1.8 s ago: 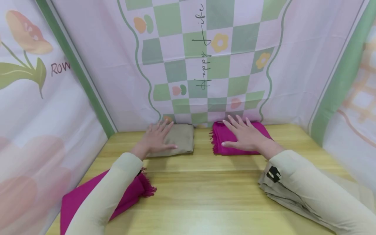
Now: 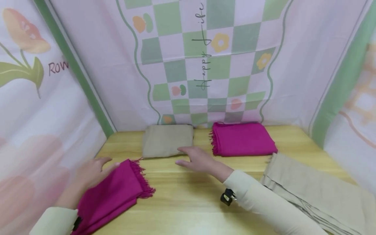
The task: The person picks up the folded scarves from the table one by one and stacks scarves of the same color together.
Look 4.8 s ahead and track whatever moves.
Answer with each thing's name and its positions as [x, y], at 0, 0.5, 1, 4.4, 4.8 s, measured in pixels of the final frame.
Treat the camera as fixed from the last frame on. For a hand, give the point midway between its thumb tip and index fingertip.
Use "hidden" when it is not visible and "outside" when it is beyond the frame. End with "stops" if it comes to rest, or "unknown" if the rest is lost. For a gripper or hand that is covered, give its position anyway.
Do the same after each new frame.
magenta fringed scarf: [107, 197] [107, 197] [107, 197] [105, 193] [111, 186]
left hand: [123, 161] [101, 176] [92, 194] [78, 191] [84, 180]
right hand: [184, 156] [164, 162] [153, 169] [140, 174] [145, 167]

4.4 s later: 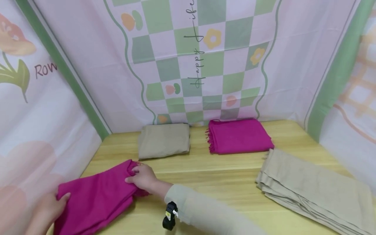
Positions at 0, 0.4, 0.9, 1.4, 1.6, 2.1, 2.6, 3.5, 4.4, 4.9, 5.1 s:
magenta fringed scarf: [97, 198] [103, 190] [109, 180] [123, 175] [129, 173] [144, 175] [154, 178] [161, 185] [164, 186] stops
left hand: [71, 196] [78, 185] [85, 172] [102, 167] [110, 165] [124, 164] [135, 165] [143, 170] [143, 176] stops
right hand: [135, 176] [140, 169] [147, 162] [160, 162] [166, 163] [180, 170] [189, 173] [196, 178] [203, 187] [204, 190] [205, 190]

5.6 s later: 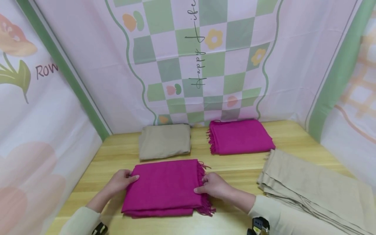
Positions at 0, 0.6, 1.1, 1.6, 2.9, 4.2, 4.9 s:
left hand: [145, 178] [143, 176] [142, 169] [152, 158] [217, 138] [225, 135] [224, 136]
right hand: [206, 190] [207, 189] [211, 183] [225, 164] [269, 128] [272, 138] [272, 137]

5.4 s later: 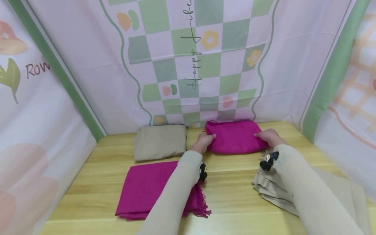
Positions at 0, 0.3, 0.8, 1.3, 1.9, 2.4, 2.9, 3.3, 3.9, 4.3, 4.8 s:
magenta fringed scarf: [234, 137] [235, 137] [234, 137] [236, 138] [237, 138] [236, 138] [233, 139] [227, 139] [217, 141] [207, 143] [193, 146]
left hand: [221, 135] [222, 135] [223, 134] [225, 132] [225, 129] [223, 127] [220, 127] [214, 126] [201, 129] [190, 132] [176, 135]
right hand: [266, 137] [265, 136] [266, 135] [264, 131] [262, 128] [259, 128] [257, 127] [253, 127] [244, 128] [236, 131] [222, 135]

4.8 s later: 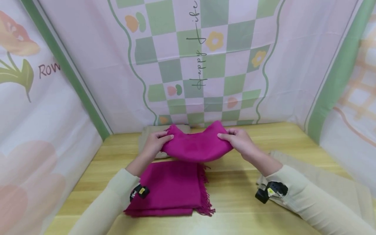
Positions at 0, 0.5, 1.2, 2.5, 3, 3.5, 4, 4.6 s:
magenta fringed scarf: [197, 146] [182, 148] [166, 155] [159, 176] [159, 181] [160, 184] stops
left hand: [180, 134] [165, 137] [147, 145] [139, 169] [138, 177] [137, 186] [136, 191] [137, 192]
right hand: [226, 135] [214, 138] [200, 148] [194, 176] [196, 182] [197, 187] [199, 191] [200, 191]

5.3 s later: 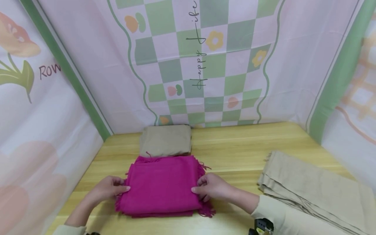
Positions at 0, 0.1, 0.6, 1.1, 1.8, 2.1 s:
left hand: [137, 189] [137, 187] [136, 171] [163, 161] [215, 163] [237, 165]
right hand: [202, 190] [202, 189] [210, 179] [224, 167] [260, 162] [290, 162]

